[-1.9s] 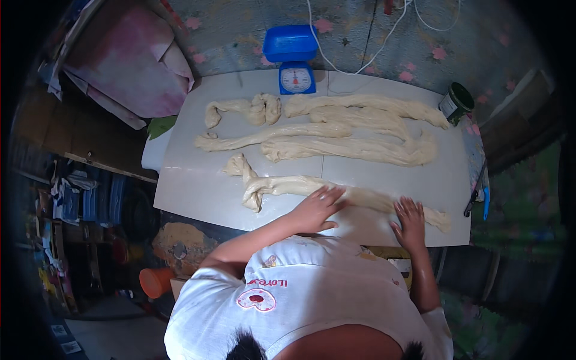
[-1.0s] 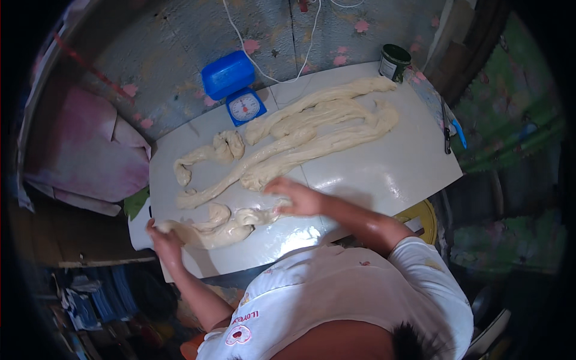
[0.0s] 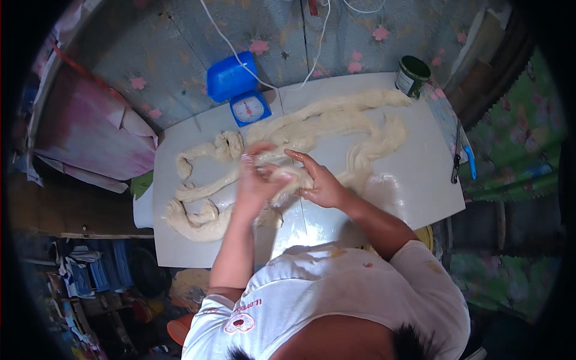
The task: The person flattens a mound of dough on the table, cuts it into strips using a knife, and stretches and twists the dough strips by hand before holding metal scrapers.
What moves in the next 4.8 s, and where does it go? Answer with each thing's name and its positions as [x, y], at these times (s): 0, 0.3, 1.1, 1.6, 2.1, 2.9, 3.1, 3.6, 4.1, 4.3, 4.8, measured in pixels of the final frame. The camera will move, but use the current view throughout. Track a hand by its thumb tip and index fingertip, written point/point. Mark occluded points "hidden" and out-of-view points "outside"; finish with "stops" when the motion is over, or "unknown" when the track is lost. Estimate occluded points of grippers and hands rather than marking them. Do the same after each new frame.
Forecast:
thick dough strip: [347, 175] [328, 170] [379, 170] [329, 163] [308, 165] [278, 175] [322, 170] [356, 179] [369, 183] [357, 178] [307, 183]
left hand: [287, 172]/[279, 155] [260, 139]/[266, 124] [269, 132]/[274, 120] [232, 185]/[197, 168] [210, 204]/[203, 191] [239, 195]/[231, 166] [196, 215]/[191, 189] [355, 196]/[350, 166] [334, 199]/[332, 183] [289, 199]/[283, 190] [341, 186]/[329, 160]
right hand: [292, 193]/[290, 153] [268, 195]/[281, 141] [278, 151]/[301, 93] [325, 173]/[323, 163] [344, 157]/[343, 150] [313, 200]/[304, 178] [387, 175]/[373, 155] [357, 181]/[359, 155] [396, 185]/[400, 162] [405, 173]/[410, 162] [343, 183]/[341, 158]

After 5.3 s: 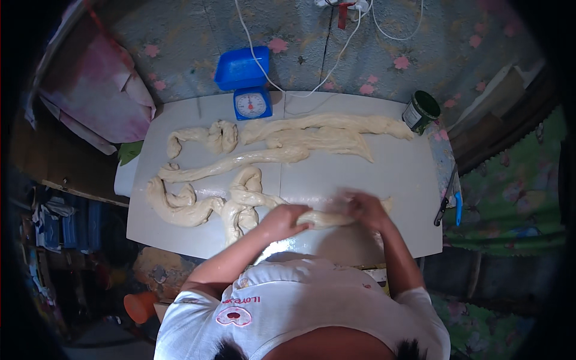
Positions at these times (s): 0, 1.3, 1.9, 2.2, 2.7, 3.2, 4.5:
thick dough strip: [306, 217] [294, 207] stops
long dough strip: [333, 121] [333, 121] [333, 121] [301, 129] [327, 122] [279, 157] [343, 150]
left hand: [309, 226]/[310, 206] [339, 119]/[342, 118] [281, 131]/[280, 127] [256, 143]/[248, 126] [287, 150]/[275, 128] [146, 168]/[135, 150] [264, 199]/[253, 135]
right hand: [346, 215]/[345, 194] [383, 99]/[382, 103] [281, 119]/[283, 113] [307, 128]/[311, 116] [270, 149]/[273, 110] [265, 170]/[257, 153] [368, 133]/[382, 117]

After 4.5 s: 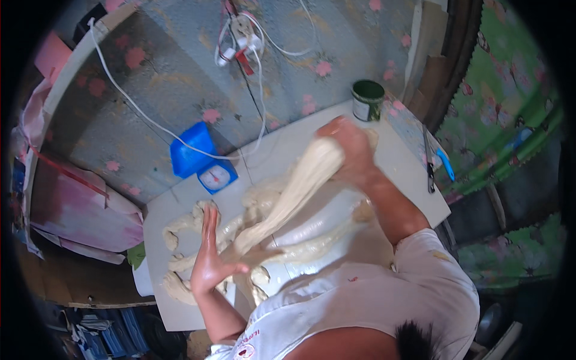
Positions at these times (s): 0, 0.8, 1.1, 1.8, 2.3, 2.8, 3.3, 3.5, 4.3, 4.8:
long dough strip: [301, 184] [302, 264] [321, 251] [311, 262] [303, 250] [314, 250] stops
short flat dough strip: [267, 193] [267, 193] [267, 193] [267, 193] [267, 193] [294, 178] [308, 173] [289, 171] [263, 187] [228, 204]
left hand: [255, 258]/[222, 210] [226, 315]/[200, 285] [325, 279]/[308, 238] [296, 286]/[293, 269] [291, 271]/[284, 245] [297, 187]/[282, 173] [290, 194]/[281, 169] [269, 195]/[257, 187] [271, 178]/[243, 161] [136, 223]/[123, 192]
right hand: [315, 159]/[317, 139] [360, 223]/[354, 210] [336, 246]/[315, 235] [319, 264]/[300, 249] [335, 184]/[324, 155] [321, 182]/[318, 170] [305, 185]/[298, 164] [290, 170]/[287, 151] [261, 203]/[251, 181] [332, 153]/[330, 146]

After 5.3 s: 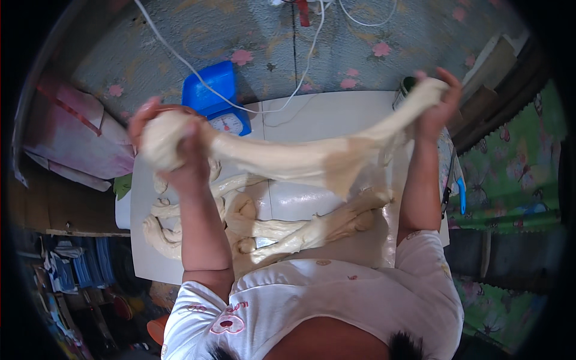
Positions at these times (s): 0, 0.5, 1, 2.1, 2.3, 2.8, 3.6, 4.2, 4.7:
thick dough strip: [275, 229] [275, 229] [275, 229] [275, 229] [275, 229] [275, 229] [261, 228] [365, 200] [337, 114]
long dough strip: [320, 231] [320, 231] [320, 231] [406, 193] [397, 118] [316, 137] [302, 165] stops
short flat dough strip: [311, 157] [334, 139] [272, 155] stops
left hand: [190, 132]/[159, 105] [330, 165]/[330, 131] [298, 164]/[291, 124] [251, 242]/[248, 230] [231, 178]/[226, 167] [281, 185]/[275, 155] [253, 253]/[223, 234] [266, 224]/[261, 202] [277, 209]/[274, 171]
right hand: [411, 85]/[432, 72] [349, 151]/[352, 135] [382, 142]/[388, 120] [548, 168]/[537, 129] [472, 74]/[472, 66] [349, 175]/[343, 149] [264, 235]/[264, 219] [507, 101]/[502, 75] [362, 121]/[361, 96]

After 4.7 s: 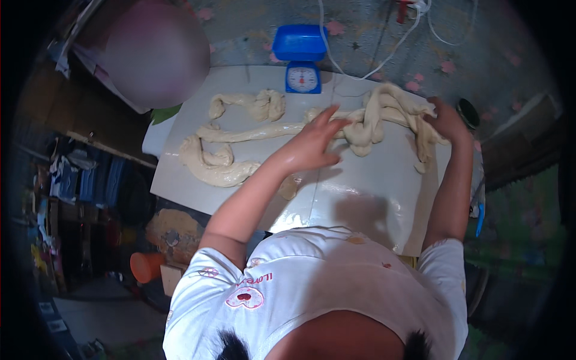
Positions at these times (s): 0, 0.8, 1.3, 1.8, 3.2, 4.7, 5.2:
long dough strip: [219, 176] [205, 160] [276, 167] [386, 183] [383, 179] [363, 183] [382, 176]
wooden-handled metal scraper: hidden hidden hidden hidden [396, 276] [360, 222] [355, 224]
left hand: [336, 156]/[347, 120] [226, 186]/[205, 157] [259, 175]/[259, 162] [270, 194]/[272, 172] [280, 205]/[270, 180] [264, 173]/[266, 159] [258, 185]/[260, 163]
right hand: [421, 115]/[425, 95] [243, 168]/[233, 140] [315, 201]/[336, 166] [492, 184]/[499, 172] [395, 276]/[395, 280] [274, 173]/[283, 154] [366, 222]/[379, 219]

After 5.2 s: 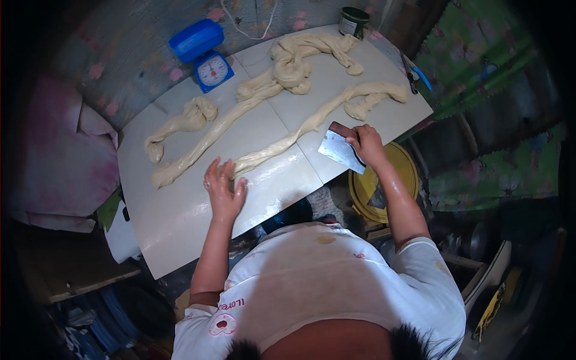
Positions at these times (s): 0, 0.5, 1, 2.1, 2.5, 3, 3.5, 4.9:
wooden-handled metal scraper: [343, 148] [392, 151] [398, 190] [431, 148] [422, 168] [420, 175] [408, 200] [363, 205]
plain metal scraper: [378, 199] [378, 199] [378, 199] [378, 199] [378, 199] [378, 199] hidden [386, 186]
left hand: [243, 182]/[230, 161] [349, 187]/[345, 157] [412, 179]/[422, 152] [407, 161]/[416, 167] [421, 172]/[413, 140] [395, 176]/[387, 161] [395, 195]/[393, 197] [349, 197]/[350, 197]
right hand: [348, 141]/[355, 131] [384, 149]/[367, 149] [385, 184]/[372, 191] [433, 145]/[433, 140] [416, 166]/[414, 149] [428, 173]/[419, 159] [399, 169]/[397, 145] [384, 183]/[387, 176]

